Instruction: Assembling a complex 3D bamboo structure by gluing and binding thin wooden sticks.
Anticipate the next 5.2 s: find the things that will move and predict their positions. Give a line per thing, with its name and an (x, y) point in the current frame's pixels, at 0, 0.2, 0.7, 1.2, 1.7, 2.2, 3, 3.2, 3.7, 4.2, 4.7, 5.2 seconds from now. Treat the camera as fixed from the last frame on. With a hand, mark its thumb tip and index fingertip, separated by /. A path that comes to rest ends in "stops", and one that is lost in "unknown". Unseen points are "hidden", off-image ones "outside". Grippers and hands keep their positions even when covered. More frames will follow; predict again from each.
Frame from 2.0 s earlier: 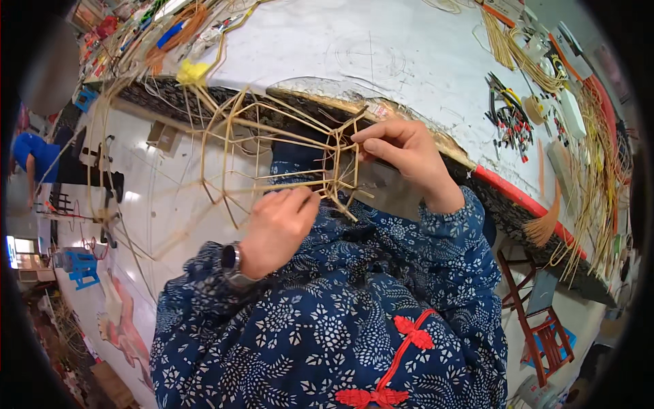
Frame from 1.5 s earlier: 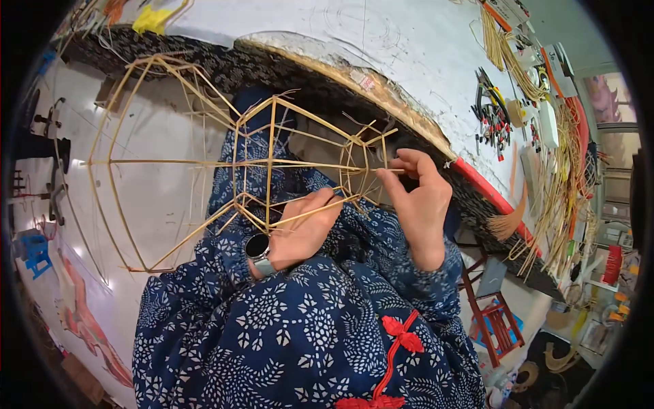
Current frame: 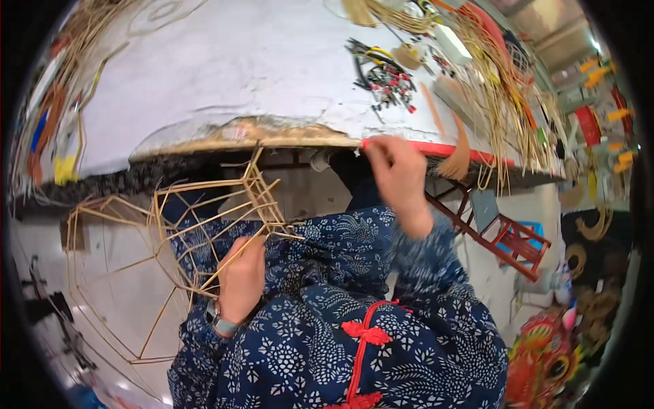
bamboo stick frame: (179, 240) (177, 233) (171, 228) (171, 228) (171, 228) (171, 228) (163, 232) stops
small black metal clip: hidden hidden (304, 190) (304, 190) hidden hidden (289, 186) (296, 190) (302, 199) (305, 203) hidden hidden
thin tan binding strand: hidden hidden hidden hidden (336, 195) (299, 166) (308, 150) (293, 167) (271, 178) (285, 173) (283, 178) (272, 171)
left hand: (261, 250)/(263, 241) (260, 238)/(262, 229) (284, 258)/(284, 240) (269, 204)/(274, 188) (323, 206)/(328, 192) (257, 149)/(275, 169) (253, 156)/(251, 137) (251, 172)/(252, 152) (256, 179)/(255, 170) (278, 183)/(274, 180) (279, 194)/(283, 184) (262, 191)/(268, 174)
right hand: (370, 150)/(374, 140) (439, 121)/(442, 121) (440, 118)/(440, 120) (447, 119)/(448, 120) (349, 192)/(346, 186) (310, 164)/(310, 172) (327, 148)/(325, 149) (311, 166)/(311, 169) (279, 177)/(275, 180) (296, 179)/(291, 174) (297, 177)/(289, 172) (287, 170)/(277, 162)

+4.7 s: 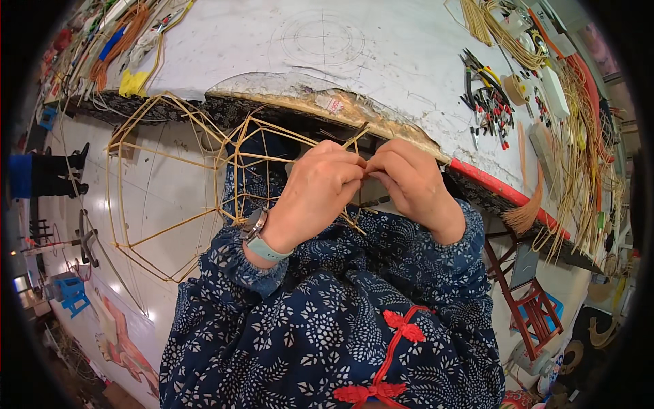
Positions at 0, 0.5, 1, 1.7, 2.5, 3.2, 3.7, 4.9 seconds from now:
bamboo stick frame: (227, 182) (224, 181) (224, 178) (231, 176) (232, 178) (237, 178) (234, 181) (243, 179)
thin tan binding strand: (365, 169) (358, 158) (369, 161) (373, 160) (380, 175) (374, 184) (372, 168) hidden
left hand: (356, 183)/(363, 174) (340, 174)/(353, 160) (353, 172)/(362, 161) (360, 180)/(357, 179) (353, 190)/(355, 182) (359, 192)/(361, 184) (360, 199)/(361, 187) (363, 198)/(360, 193)
right hand: (379, 173)/(374, 166) (372, 162)/(365, 152) (368, 166)/(365, 154) (382, 156)/(383, 155) (393, 174)/(393, 170) (373, 187)/(374, 185) (387, 174)/(381, 166) (525, 84)/(518, 85)

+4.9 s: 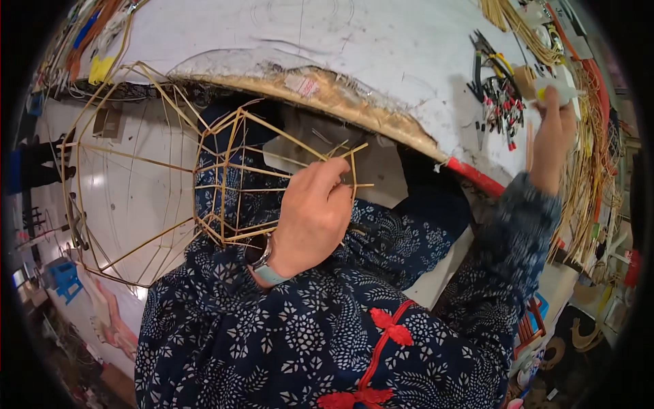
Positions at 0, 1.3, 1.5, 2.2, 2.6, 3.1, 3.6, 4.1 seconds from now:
bamboo stick frame: (204, 174) (206, 182) (208, 179) (198, 178) (191, 178) (194, 182) (186, 188) (181, 206)
white glue bottle: (553, 92) (390, 231) (418, 218) (541, 86) hidden hidden hidden hidden
small black metal clip: hidden hidden hidden hidden hidden hidden (348, 262) (354, 220)
left hand: (342, 199)/(339, 194) (343, 215)/(340, 212) (344, 212)/(342, 205) (336, 204)/(337, 182) (318, 185)/(322, 157) (296, 227)/(314, 211) (287, 233)/(292, 228) (295, 211)/(302, 206)
right hand: (549, 89)/(540, 87) (383, 237)/(385, 216) (402, 227)/(409, 203) (536, 84)/(549, 89) (514, 179)/(508, 161) unknown

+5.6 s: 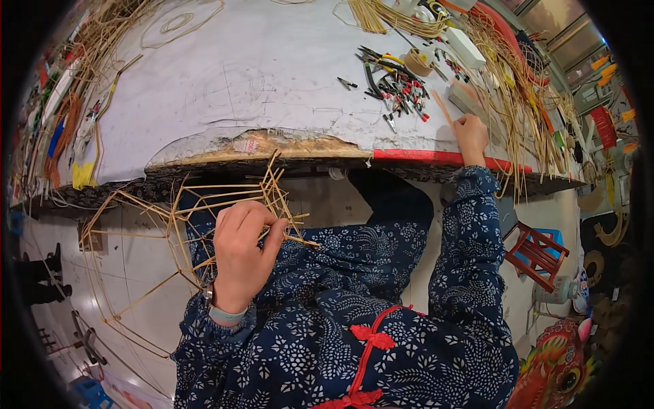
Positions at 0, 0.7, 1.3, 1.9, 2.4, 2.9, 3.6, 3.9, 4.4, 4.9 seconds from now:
thin tan binding strand: hidden hidden (483, 108) (296, 231) (255, 211) (265, 225) (298, 206) (288, 213) (293, 224) (298, 237)
left hand: (281, 224)/(272, 223) (278, 221)/(270, 222) (279, 218)/(271, 218) (281, 236)/(283, 227) (239, 211)/(250, 210) (244, 208)/(250, 204) (278, 224)/(275, 208) (276, 220)/(275, 206) (283, 234)/(283, 231) (290, 244)/(291, 240)
right hand: (457, 122)/(459, 123) (467, 117)/(467, 116) (481, 111)/(484, 113) (307, 225)/(306, 221) (263, 220)/(256, 228) (283, 223)/(272, 225) (310, 200)/(306, 202) (296, 203)/(291, 205) (300, 223)/(299, 217) (306, 236)/(304, 229)

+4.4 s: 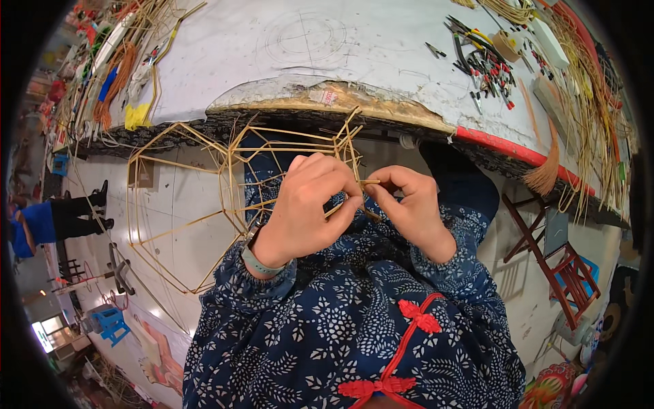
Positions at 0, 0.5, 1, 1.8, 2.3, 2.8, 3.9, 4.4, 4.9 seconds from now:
bamboo stick frame: (235, 199) (237, 194) (237, 192) (232, 189) (235, 190) (236, 193) (236, 188) stops
thin tan binding strand: (364, 188) (367, 203) (373, 200) (349, 194) (371, 191) (380, 169) (365, 195) (374, 191) (373, 188)
left hand: (353, 198)/(353, 194) (357, 210)/(359, 205) (359, 213)/(363, 206) (330, 203)/(332, 190) (362, 203)/(362, 192) (360, 189)/(358, 189) (362, 186)/(357, 187) (363, 184)/(353, 185) (363, 185)/(357, 180)
right hand: (370, 188)/(370, 182) (374, 203)/(374, 196) (378, 204)/(381, 203) (357, 198)/(365, 167) (374, 191)/(376, 187) (390, 160)/(391, 156) (370, 209)/(369, 203) (381, 187)/(375, 180) (373, 184)/(364, 187)

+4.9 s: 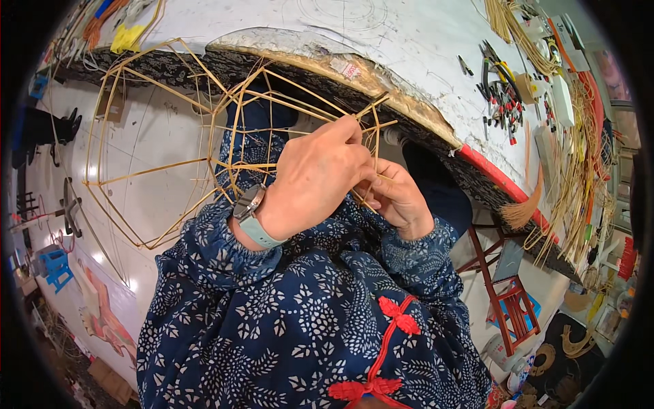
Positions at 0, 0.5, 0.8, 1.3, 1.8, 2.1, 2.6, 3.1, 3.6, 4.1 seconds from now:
bamboo stick frame: (225, 138) (226, 138) (224, 136) (221, 143) (227, 144) (229, 145) (229, 147) (232, 148) (244, 137) (238, 130)
white glue bottle: hidden hidden hidden hidden hidden hidden hidden hidden (537, 93) (565, 98)
thin tan binding strand: (372, 179) (377, 176) (383, 172) (386, 164) (390, 175) (383, 177) (383, 177) hidden hidden hidden
left hand: (364, 173)/(359, 166) (364, 173)/(355, 172) (365, 173)/(355, 172) (370, 168)/(364, 166) (367, 185)/(374, 176) (360, 192)/(364, 183) (359, 194)/(365, 185) (358, 192)/(362, 193) (359, 190)/(365, 190) (362, 184)/(364, 188)
right hand: (372, 175)/(359, 175) (383, 181)/(381, 176) (395, 173)/(390, 167) (393, 183)/(383, 176) (395, 180)/(400, 172) (396, 176)/(396, 176) (399, 176)/(395, 177) (393, 181)/(389, 181) (534, 91)/(542, 96) (563, 96)/(555, 92)

